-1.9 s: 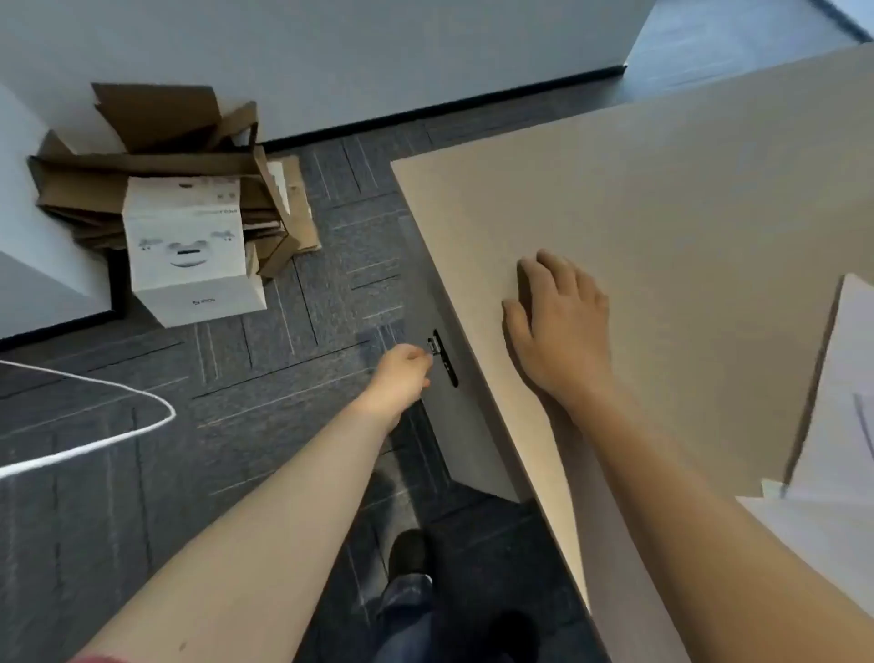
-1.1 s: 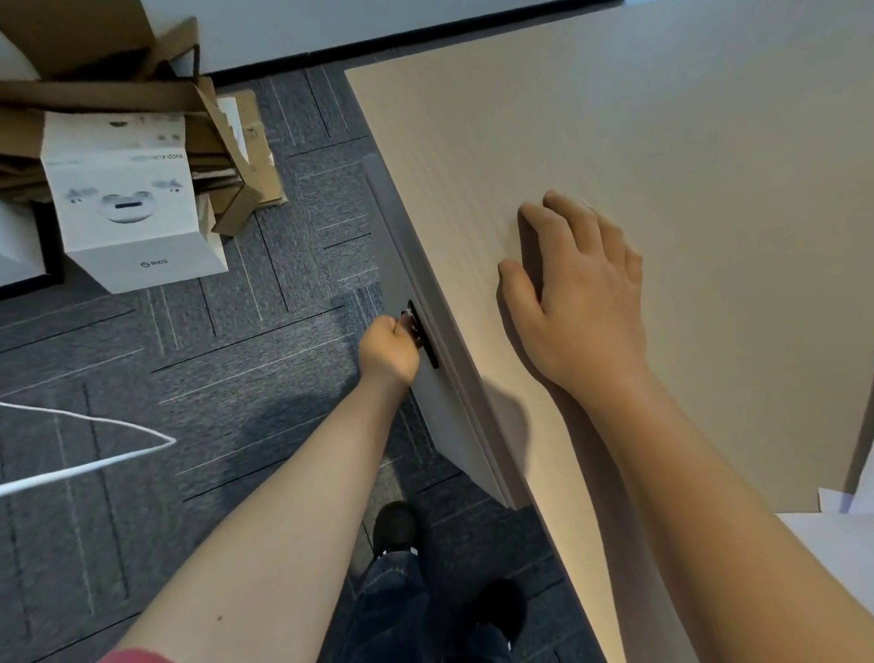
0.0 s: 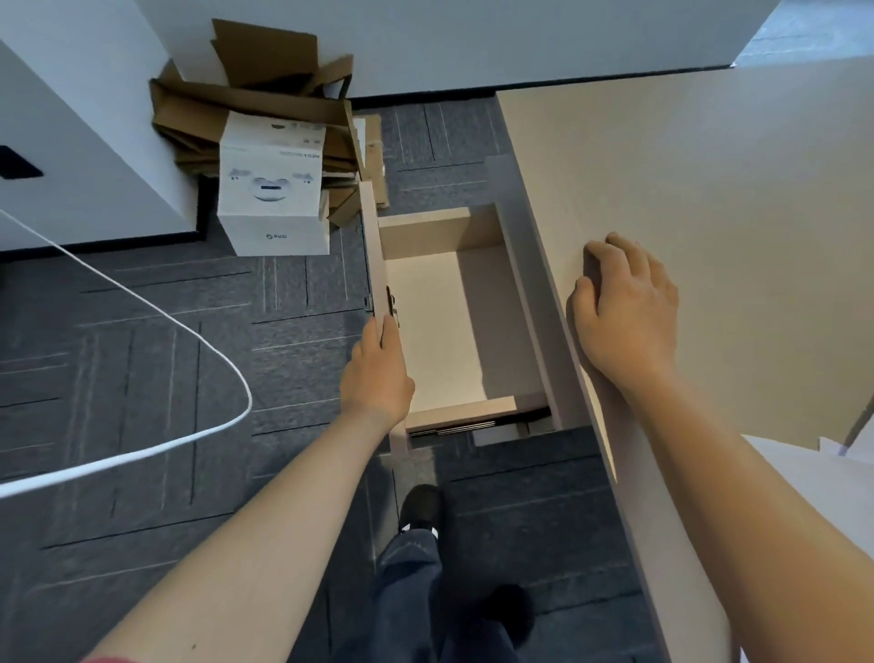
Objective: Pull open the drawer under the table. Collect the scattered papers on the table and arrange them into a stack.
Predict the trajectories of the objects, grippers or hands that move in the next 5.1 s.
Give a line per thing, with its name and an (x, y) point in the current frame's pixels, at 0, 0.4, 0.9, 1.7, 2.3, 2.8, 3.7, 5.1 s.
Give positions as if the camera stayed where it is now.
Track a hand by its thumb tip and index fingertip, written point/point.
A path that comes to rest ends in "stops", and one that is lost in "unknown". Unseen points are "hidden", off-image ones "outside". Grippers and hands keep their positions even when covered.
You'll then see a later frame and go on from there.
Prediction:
light wooden drawer: (444, 321) (415, 329) (368, 309) (368, 309) (368, 309) (368, 309) hidden hidden
stack of white paper sheets: (826, 492) (826, 492) (826, 492) (826, 492) outside outside outside outside
left hand: (394, 373)/(384, 309) (350, 361)/(334, 321) (869, 399)/(818, 367) outside outside outside outside outside
right hand: (585, 276)/(591, 241) (590, 274)/(590, 257) outside outside outside outside outside outside

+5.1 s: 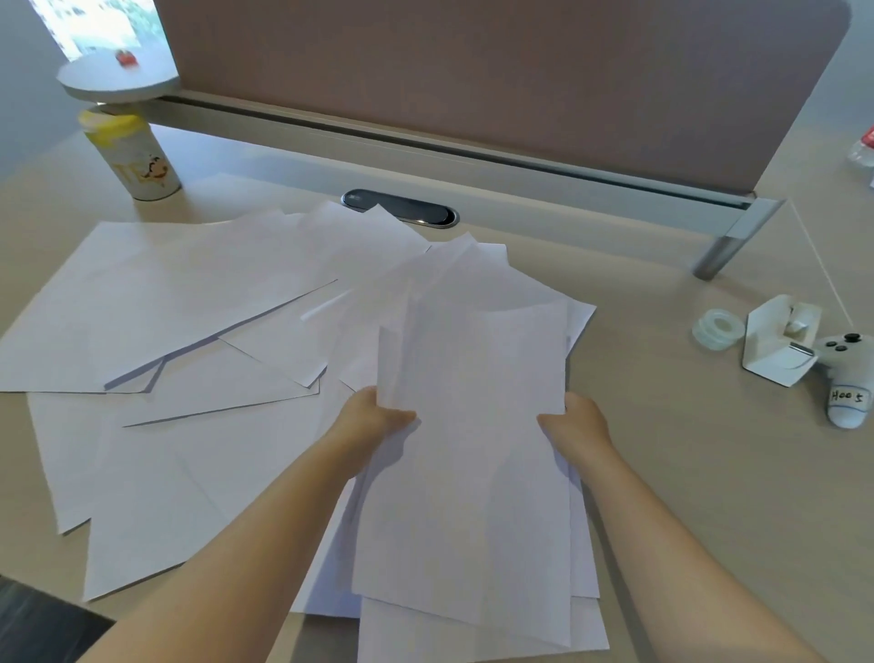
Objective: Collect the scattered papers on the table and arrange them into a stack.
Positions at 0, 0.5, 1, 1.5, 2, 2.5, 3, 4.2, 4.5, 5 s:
stack of white paper sheets: (471, 458) (480, 404) (466, 384) (470, 394) (449, 383) (453, 364) (424, 321) (215, 303) (180, 310) (121, 304)
left hand: (411, 416)/(409, 407) (409, 313)/(408, 312) (341, 364)/(334, 366) (314, 301)/(317, 312) (360, 345)/(351, 356) (383, 291)/(376, 291) (343, 253)/(344, 233) (121, 268)/(97, 268) (80, 287)/(80, 293) (33, 293)/(49, 288)
right hand: (540, 418)/(532, 408) (537, 389)/(547, 377) (539, 373)/(544, 358) (537, 369)/(540, 352) (507, 364)/(512, 350) (501, 347)/(505, 349) (469, 309)/(479, 306) (249, 299)/(246, 300) (216, 279)/(231, 278) (157, 281)/(150, 268)

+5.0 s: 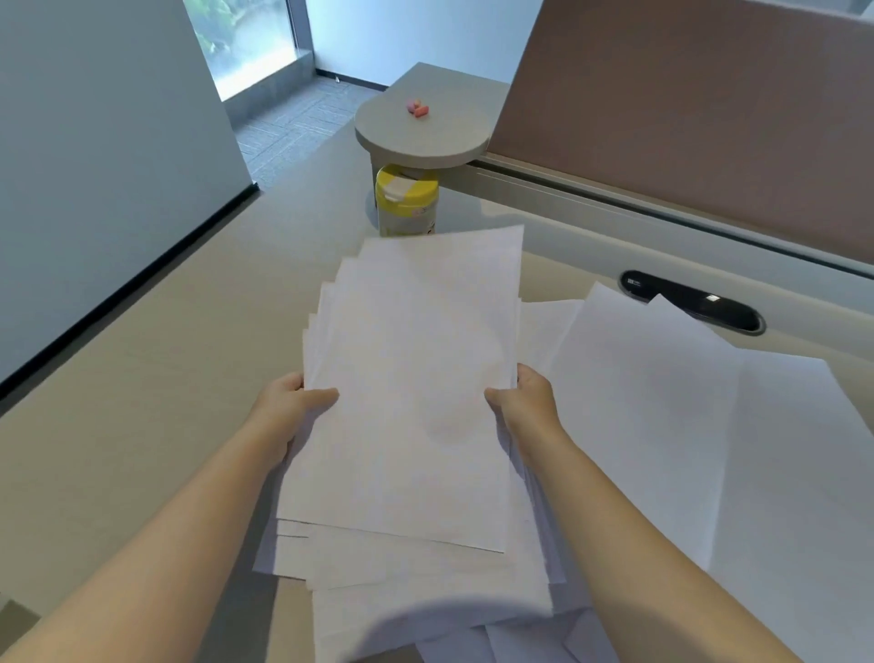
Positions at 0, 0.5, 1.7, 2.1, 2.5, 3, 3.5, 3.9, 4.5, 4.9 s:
stack of white paper sheets: (417, 410) (534, 412) (527, 438) (644, 464) (700, 572) (676, 527) (653, 475) (589, 458) (513, 551) (670, 542)
left hand: (334, 396)/(341, 385) (456, 384)/(455, 374) (442, 410)/(406, 378) (522, 442)/(528, 426) (582, 508)/(585, 524) (585, 497)/(580, 496) (566, 472)/(549, 450) (499, 481)/(479, 456) (413, 571)/(398, 540) (572, 550)/(551, 521)
right hand: (489, 401)/(483, 383) (660, 426)/(668, 411) (615, 471)/(601, 450) (731, 531)/(715, 495) (833, 612)/(847, 602) (866, 577)/outside (852, 545)/outside (738, 559)/(728, 568) (615, 573)/(591, 553) (798, 622)/(762, 588)

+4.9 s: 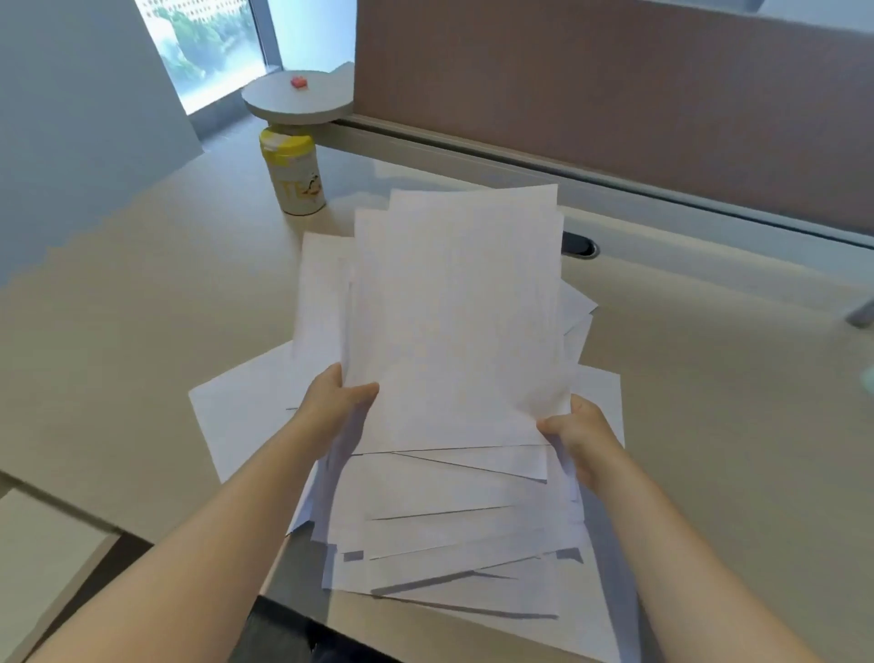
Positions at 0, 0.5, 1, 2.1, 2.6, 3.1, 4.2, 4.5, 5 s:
stack of white paper sheets: (457, 383) (555, 445) (497, 353) (388, 314) (382, 323) (355, 354) (430, 331) (431, 339) (421, 375)
left hand: (373, 385)/(369, 374) (502, 425)/(478, 423) (420, 324)/(424, 323) (341, 283)/(333, 286) (312, 304)/(306, 302) (275, 342)/(271, 337) (380, 304)/(375, 291) (369, 321)/(363, 322) (361, 333)/(354, 344)
right hand: (548, 434)/(537, 422) (648, 491)/(640, 471) (553, 387)/(548, 369) (450, 312)/(453, 310) (467, 320)/(460, 328) (465, 396)/(472, 392) (480, 273)/(483, 283) (519, 285)/(517, 304) (536, 345)/(531, 348)

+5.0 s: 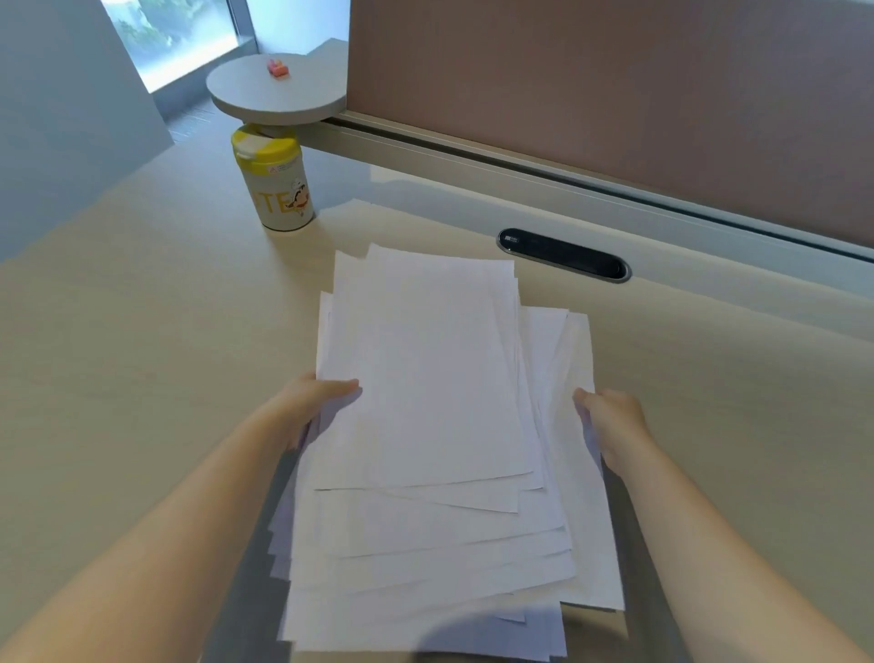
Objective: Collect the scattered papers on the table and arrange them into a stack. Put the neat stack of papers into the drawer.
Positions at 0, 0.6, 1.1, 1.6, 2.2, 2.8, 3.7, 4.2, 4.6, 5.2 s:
stack of white paper sheets: (437, 437) (449, 437) (476, 414) (513, 99) (476, 204) (395, 179) (390, 213) (371, 200) (374, 198) (376, 189)
left hand: (364, 390)/(354, 397) (365, 371)/(363, 375) (395, 388)/(393, 377) (371, 224)/(360, 178) (362, 180)/(344, 119) (282, 59)/(277, 39) (306, 134)/(299, 99) (278, 124)/(284, 88) (289, 96)/(282, 70) (247, 1)/(255, 17)
right hand: (571, 397)/(567, 403) (581, 379)/(559, 392) (543, 412)/(543, 400) (600, 232)/(620, 211) (567, 216)/(597, 173) (519, 114)/(533, 58) (479, 204)/(488, 171) (455, 153)/(479, 119) (487, 102)/(494, 22) (502, 99)/(507, 78)

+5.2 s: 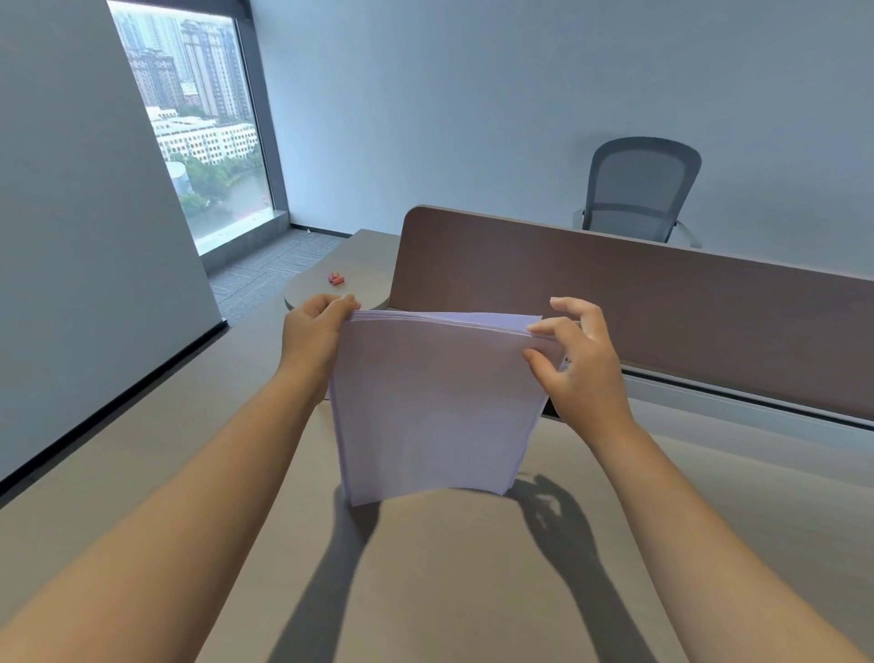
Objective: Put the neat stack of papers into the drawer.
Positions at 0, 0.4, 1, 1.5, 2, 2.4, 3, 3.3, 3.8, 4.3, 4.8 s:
stack of white paper sheets: (437, 406) (438, 399) (440, 397) (443, 401) (423, 429) (413, 445) (387, 399) (385, 454) (378, 416) (400, 428) (359, 476)
left hand: (354, 291)/(361, 305) (383, 387)/(379, 356) (387, 407)/(389, 379) (385, 412)/(382, 379) (367, 396)/(371, 398) (324, 373)/(294, 338) (275, 390)/(272, 372) (292, 429)/(284, 420) (297, 403)/(290, 389) (306, 462)/(303, 436) (245, 471)/(252, 478)
right hand: (525, 346)/(526, 329) (504, 391)/(508, 354) (488, 409)/(493, 383) (494, 413)/(497, 388) (498, 378)/(545, 336) (479, 401)/(481, 404) (469, 400)/(468, 386) (477, 424)/(472, 420) (462, 400)/(461, 392) (476, 453)/(470, 439) (466, 435)/(449, 431)

